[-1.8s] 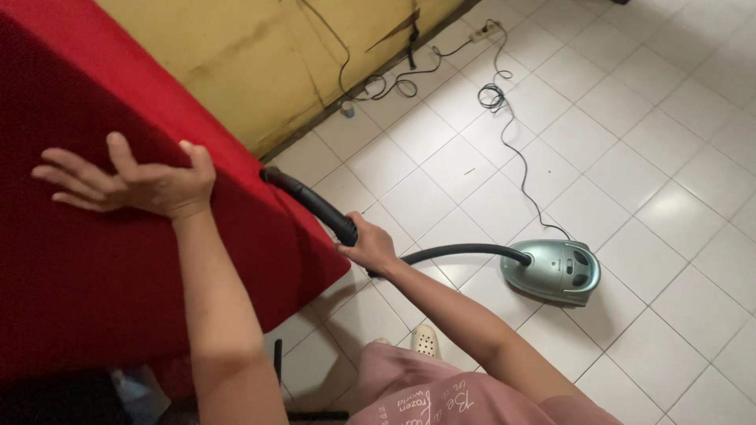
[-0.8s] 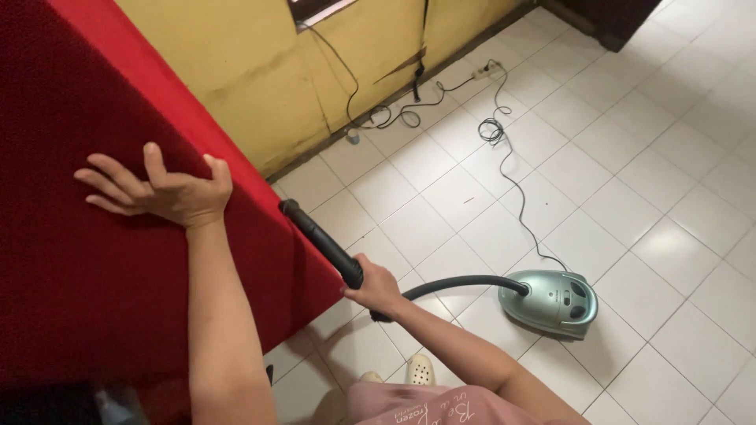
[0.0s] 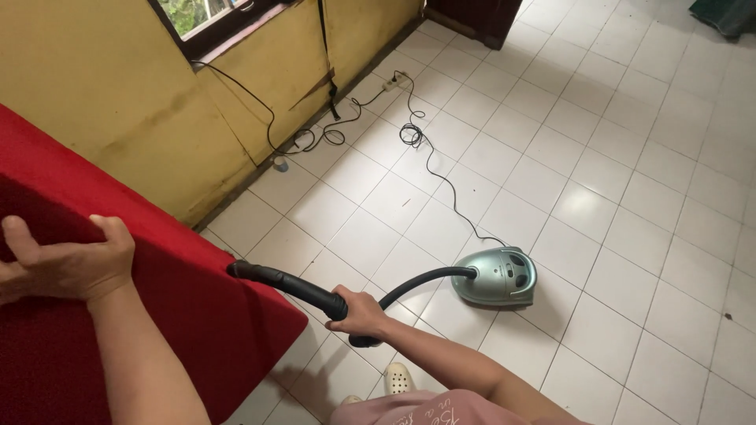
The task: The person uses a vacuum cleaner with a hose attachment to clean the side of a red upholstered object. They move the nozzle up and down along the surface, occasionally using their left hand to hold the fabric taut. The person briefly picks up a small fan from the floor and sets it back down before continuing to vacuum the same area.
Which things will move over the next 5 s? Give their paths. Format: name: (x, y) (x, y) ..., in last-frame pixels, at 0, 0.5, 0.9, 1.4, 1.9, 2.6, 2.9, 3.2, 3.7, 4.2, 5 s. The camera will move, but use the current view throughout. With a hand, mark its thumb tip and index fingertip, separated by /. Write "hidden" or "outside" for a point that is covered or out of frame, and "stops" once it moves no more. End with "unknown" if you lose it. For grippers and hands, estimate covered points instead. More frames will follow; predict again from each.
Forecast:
black vacuum hose with nozzle: (307, 292) (301, 282) (273, 282) (273, 274) (279, 292) (250, 266) (284, 305) (310, 318) (317, 378) (297, 385) outside
left hand: (89, 222)/(22, 225) (86, 219)/(19, 222) (79, 217)/(17, 221) (88, 220)/(28, 221) (82, 223)/(24, 226) (82, 220)/(19, 226) (79, 222)/(17, 227) (80, 221)/(16, 226) (80, 220)/(14, 223) (101, 207)/(27, 201) outside
right hand: (328, 326)/(332, 304) (323, 317)/(326, 294) (295, 317)/(300, 291) (294, 311)/(296, 285) (300, 328)/(303, 305) (278, 299)/(279, 277) (298, 338)/(305, 317) (326, 348)/(333, 327) (350, 397)/(348, 370) (338, 408)/(330, 374) outside

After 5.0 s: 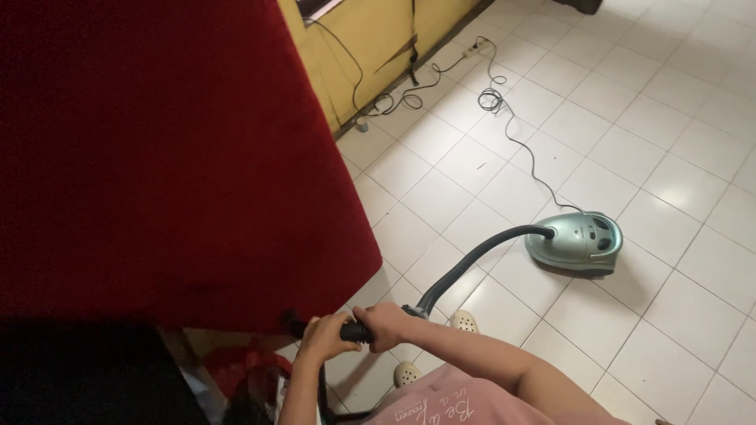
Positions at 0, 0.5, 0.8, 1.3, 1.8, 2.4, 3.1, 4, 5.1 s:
black vacuum hose with nozzle: (350, 332) (356, 317) (364, 313) (394, 278) (404, 264) (417, 272) (424, 234) (405, 192) (398, 192)
left hand: (361, 350)/(349, 333) (358, 329)/(351, 308) (365, 324)/(359, 303) (371, 363)/(365, 343) (370, 376)/(365, 358) (371, 381)/(366, 364) (370, 378)/(366, 363) (340, 148)/(287, 160) (289, 151)/(270, 157)
right hand: (371, 347)/(362, 322) (381, 328)/(368, 301) (395, 325)/(389, 299) (432, 306)/(427, 284) (444, 309)/(444, 285) (450, 310)/(450, 291) (444, 291)/(449, 273) (430, 226)/(428, 214) (424, 217)/(421, 209)

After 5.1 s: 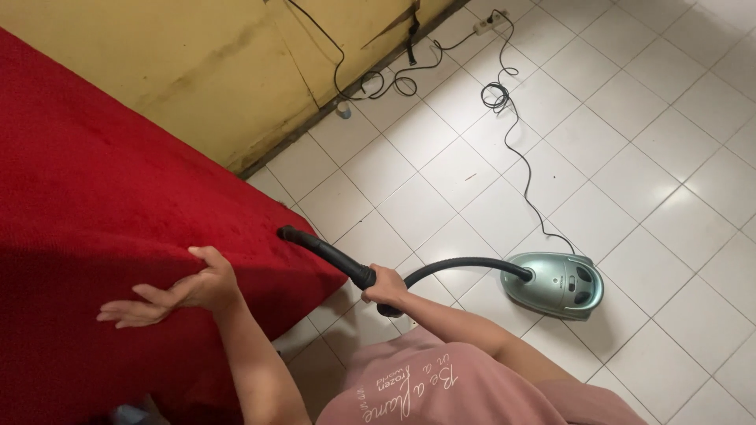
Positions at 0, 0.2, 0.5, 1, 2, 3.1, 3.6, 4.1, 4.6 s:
black vacuum hose with nozzle: (343, 262) (345, 262) (356, 268) (338, 253) (349, 272) (346, 279) (329, 280) (317, 295) (305, 304)
left hand: (181, 249)/(133, 288) (182, 251)/(135, 290) (179, 252)/(135, 291) (181, 254)/(137, 292) (176, 241)/(129, 277) (179, 236)/(133, 271) (185, 230)/(144, 261) (205, 213)/(166, 229) (235, 243)/(182, 221)
right hand: (367, 300)/(368, 283) (370, 299)/(370, 282) (381, 301)/(379, 287) (365, 289)/(366, 274) (381, 310)/(379, 292) (374, 322)/(375, 303) (361, 326)/(362, 304) (339, 348)/(345, 323) (326, 362)/(333, 342)

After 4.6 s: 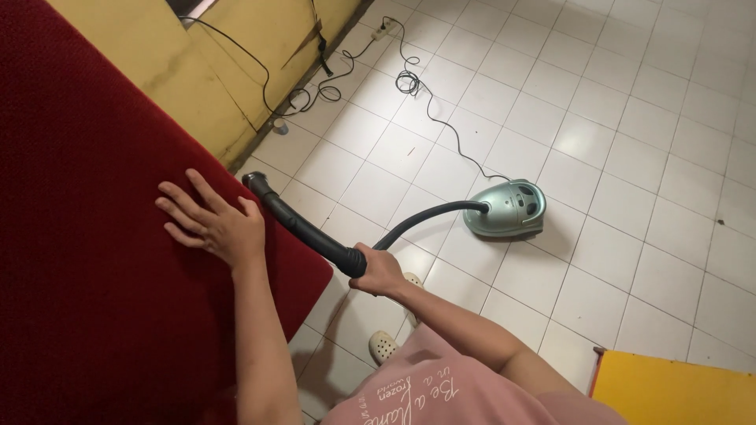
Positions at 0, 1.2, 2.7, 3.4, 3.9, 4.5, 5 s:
black vacuum hose with nozzle: (317, 240) (333, 242) (332, 207) (277, 179) (282, 194) (320, 207) (343, 234)
left hand: (238, 203)/(191, 172) (237, 208)/(189, 180) (316, 192)/(318, 194) (258, 160)/(265, 166) (265, 175)/(278, 180) (299, 189)/(314, 195) (327, 216)/(340, 223)
right hand: (352, 283)/(352, 266) (377, 282)/(374, 264) (373, 243)/(369, 225) (318, 208)/(311, 193) (321, 223)/(318, 208) (359, 236)/(352, 222) (383, 264)/(375, 247)

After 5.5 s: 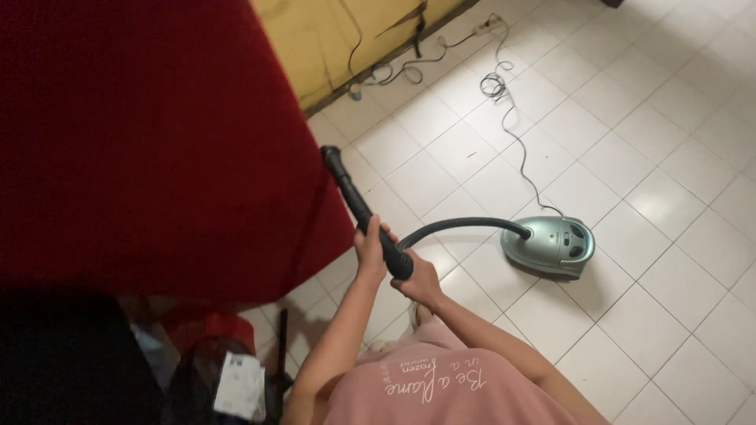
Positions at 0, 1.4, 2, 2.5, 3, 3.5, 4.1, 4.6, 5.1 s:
black vacuum hose with nozzle: (369, 224) (321, 279) (341, 261) (352, 255) (362, 245) (385, 228) (394, 216) (380, 223) (373, 223)
left hand: (376, 213)/(382, 224) (311, 259)/(312, 263) (329, 245)/(327, 248) (335, 239)/(334, 244) (345, 226)/(345, 232) (381, 209)/(383, 214) (398, 197)/(394, 203) (381, 205)/(385, 211) (372, 203)/(369, 208)
right hand: (393, 281)/(399, 260) (367, 308)/(366, 285) (388, 286)/(382, 264) (398, 281)/(397, 260) (405, 268)/(407, 252) (430, 259)/(426, 240) (432, 252)/(428, 230) (422, 256)/(417, 235) (413, 256)/(408, 236)

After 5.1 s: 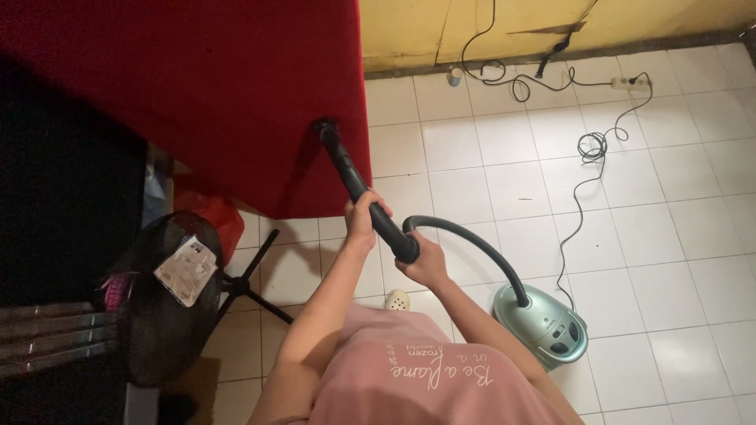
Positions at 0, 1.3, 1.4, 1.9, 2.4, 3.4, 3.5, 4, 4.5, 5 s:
black vacuum hose with nozzle: (374, 211) (437, 118) (428, 100) (406, 77) (407, 98) (418, 119) (419, 118) (419, 119) (413, 134) (409, 147)
left hand: (382, 194)/(377, 196) (409, 132)/(401, 134) (419, 108)/(408, 111) (425, 76)/(415, 73) (425, 98)/(415, 101) (437, 116)/(426, 120) (440, 115)/(429, 119) (441, 118)/(435, 116) (434, 127)/(427, 128) (430, 142)/(428, 149)
right hand: (394, 262)/(402, 241) (431, 170)/(437, 160) (425, 156)/(433, 146) (409, 138)/(415, 126) (422, 151)/(425, 141) (440, 170)/(439, 159) (441, 172)/(441, 161) (445, 175)/(444, 163) (439, 189)/(438, 175) (420, 209)/(423, 197)

